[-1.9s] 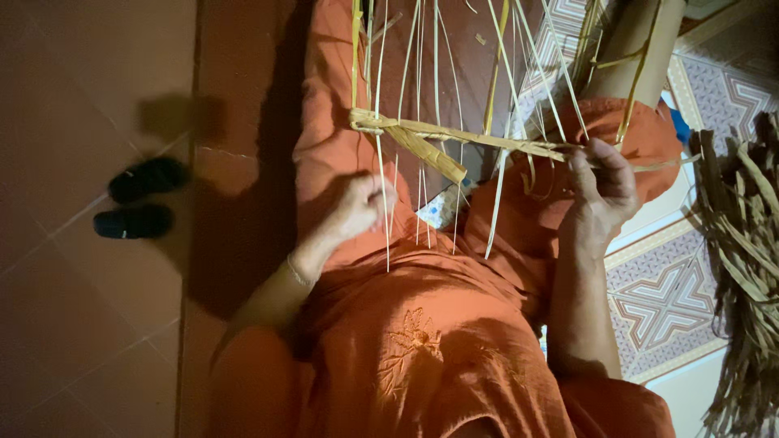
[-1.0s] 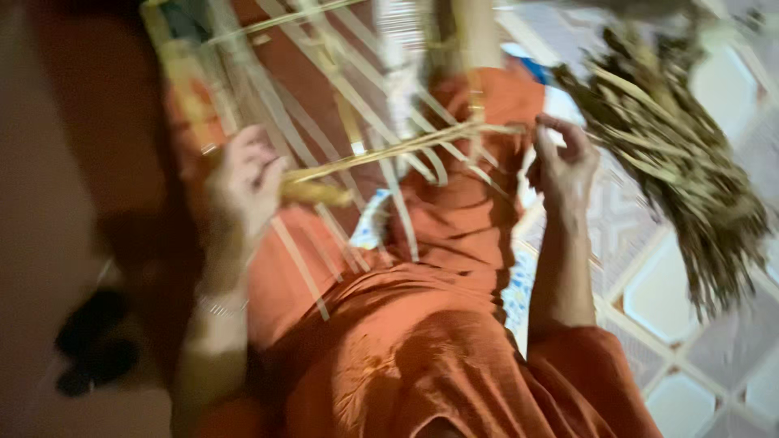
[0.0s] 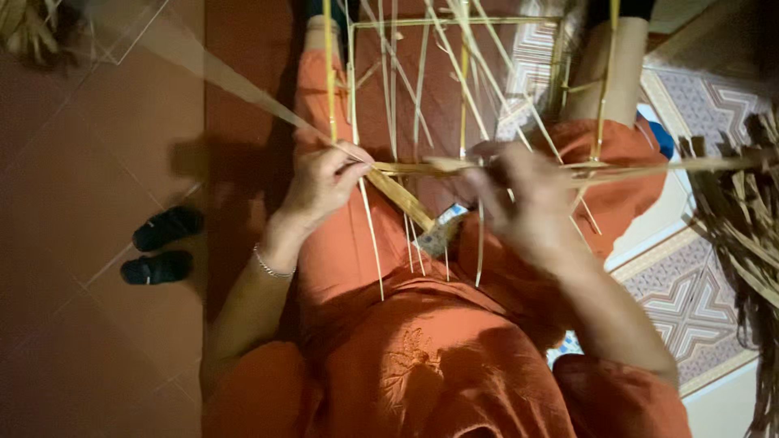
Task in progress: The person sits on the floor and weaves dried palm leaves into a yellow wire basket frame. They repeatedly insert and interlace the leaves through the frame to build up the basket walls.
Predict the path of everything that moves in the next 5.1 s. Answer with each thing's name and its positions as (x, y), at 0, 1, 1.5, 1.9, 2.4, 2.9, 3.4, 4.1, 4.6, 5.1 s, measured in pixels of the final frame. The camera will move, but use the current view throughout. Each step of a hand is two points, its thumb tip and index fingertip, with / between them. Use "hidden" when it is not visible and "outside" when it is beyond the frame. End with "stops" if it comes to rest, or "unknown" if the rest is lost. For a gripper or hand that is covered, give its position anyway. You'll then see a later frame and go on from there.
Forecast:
dried palm leaf strip: (596, 170) (520, 205) (537, 207) (538, 222) (544, 220) (543, 227) (526, 246) (493, 246) (558, 243) (552, 247)
dried palm leaf strip: hidden hidden hidden hidden hidden hidden hidden hidden (592, 194) (561, 188)
left hand: (368, 163)/(364, 159) (378, 148)/(366, 111) (385, 166)/(397, 149) (389, 170)/(396, 155) (386, 160)/(384, 139) (400, 158)/(394, 156) (404, 150)/(404, 135) (389, 157)/(391, 138) (391, 166)/(389, 161) (387, 176)/(382, 172)
right hand: (479, 171)/(489, 157) (421, 181)/(421, 174) (417, 182)/(433, 179) (421, 139)/(419, 117) (404, 155)/(401, 142) (422, 159)/(443, 160) (520, 183)/(522, 190) (737, 187)/(746, 186) (481, 163)/(488, 161) (407, 165)/(422, 162)

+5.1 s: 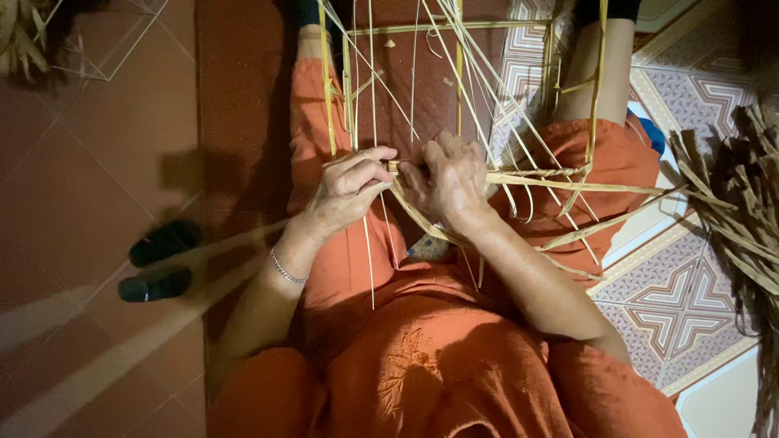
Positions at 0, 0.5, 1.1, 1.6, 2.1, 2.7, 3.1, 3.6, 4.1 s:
dried palm leaf strip: (560, 185) (559, 192) (562, 194) (591, 196) (589, 188) (584, 202) hidden hidden hidden
left hand: (388, 180)/(382, 177) (397, 148)/(395, 139) (408, 160)/(413, 156) (410, 191)/(403, 175) (410, 168)/(406, 157) (421, 146)/(415, 143) (419, 174)/(436, 154) (423, 179)/(424, 176) (439, 168)/(433, 158)
right hand: (407, 169)/(422, 165) (430, 187)/(449, 181) (439, 217)/(439, 203) (463, 151)/(471, 136) (447, 164)/(468, 157) (456, 223)/(478, 200) (527, 189)/(533, 185) (529, 137)/(539, 135) (469, 158)/(492, 144)

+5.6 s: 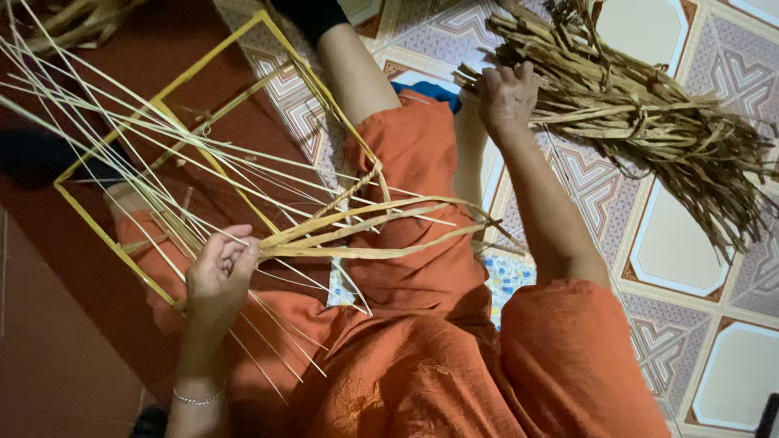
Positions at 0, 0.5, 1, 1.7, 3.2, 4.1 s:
yellow wire basket frame with pale ribs: (225, 158) (218, 171) (216, 181) (221, 180) (232, 166) (232, 168)
dried palm leaf strip: hidden (447, 110) (365, 193) (356, 188) (375, 163) hidden
left hand: (254, 247)/(249, 229) (251, 251)/(244, 249) (257, 269)/(255, 270) (257, 233)/(230, 208) (271, 222)/(278, 218) (276, 249)/(276, 231)
right hand: (482, 84)/(485, 79) (379, 111)/(385, 112) (268, 246)/(278, 231) (303, 254)/(291, 228) (262, 194)/(264, 165) (374, 205)/(374, 202)

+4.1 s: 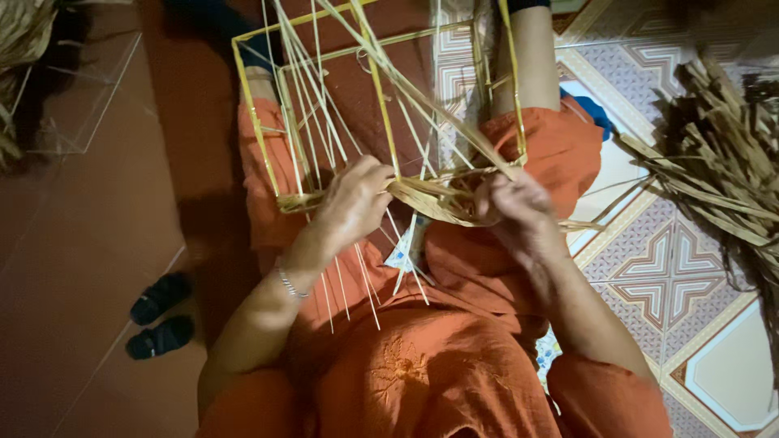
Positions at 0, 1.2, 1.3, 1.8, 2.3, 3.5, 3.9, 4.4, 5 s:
dried palm leaf strip: hidden (541, 158) (541, 156) (544, 157) (523, 163) hidden hidden hidden hidden
left hand: (382, 191)/(390, 174) (413, 145)/(411, 115) (408, 145)/(404, 124) (415, 165)/(413, 154) (404, 173)/(411, 150) (412, 191)/(408, 183) (406, 163)/(404, 164) (399, 141)/(403, 131) (411, 159)/(375, 91)
right hand: (505, 193)/(503, 190) (434, 154)/(434, 151) (439, 149)/(441, 147) (461, 96)/(457, 106) (458, 208)/(459, 189) (431, 178)/(439, 154) (446, 180)/(460, 168) (560, 222)/(555, 223) (547, 211)/(557, 185)

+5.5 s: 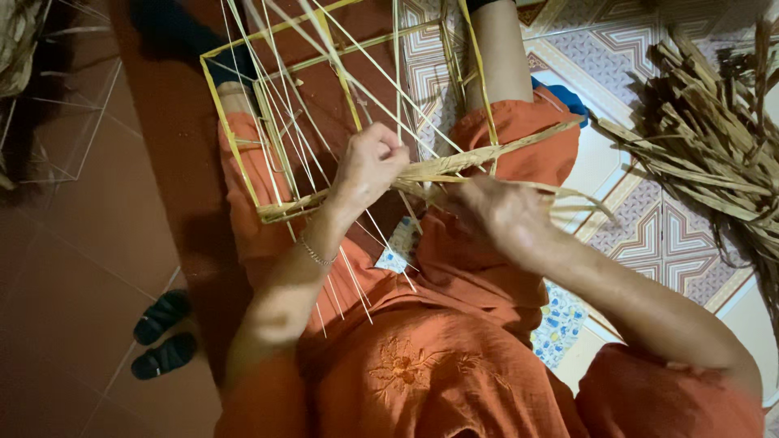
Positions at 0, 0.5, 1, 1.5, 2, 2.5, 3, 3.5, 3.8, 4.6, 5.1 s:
left hand: (402, 149)/(397, 152) (400, 154)/(396, 152) (407, 193)/(401, 179) (405, 170)/(402, 162) (405, 156)/(383, 113) (416, 148)/(412, 145) (417, 159)/(421, 146) (415, 184)/(424, 144) (430, 184)/(420, 171) (421, 147)/(415, 147) (425, 152)/(410, 119)
right hand: (476, 208)/(461, 191) (445, 177)/(448, 144) (428, 161)/(437, 139) (428, 155)/(448, 147) (447, 183)/(455, 177) (453, 180)/(436, 146) (451, 190)/(465, 163) (488, 176)/(467, 159) (480, 146)/(471, 133) (460, 174)/(471, 166) (491, 195)/(478, 174)

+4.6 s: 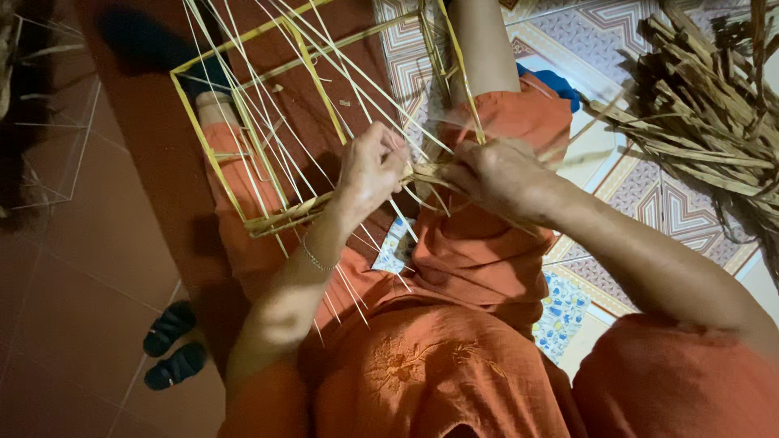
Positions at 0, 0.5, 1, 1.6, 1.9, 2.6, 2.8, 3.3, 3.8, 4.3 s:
left hand: (408, 148)/(402, 149) (412, 154)/(393, 120) (415, 146)/(413, 154) (444, 179)/(431, 166) (423, 146)/(428, 131) (420, 145)/(422, 132) (422, 133)/(416, 102) (419, 98)/(416, 105) (423, 131)/(414, 106) (435, 137)/(399, 80)
right hand: (449, 173)/(461, 163) (481, 194)/(467, 174) (487, 172)/(486, 155) (458, 128)/(443, 105) (483, 139)/(465, 124) (471, 174)/(478, 170) (498, 179)/(503, 179) (526, 201)/(537, 199) (514, 246)/(512, 246) (524, 219)/(528, 198)

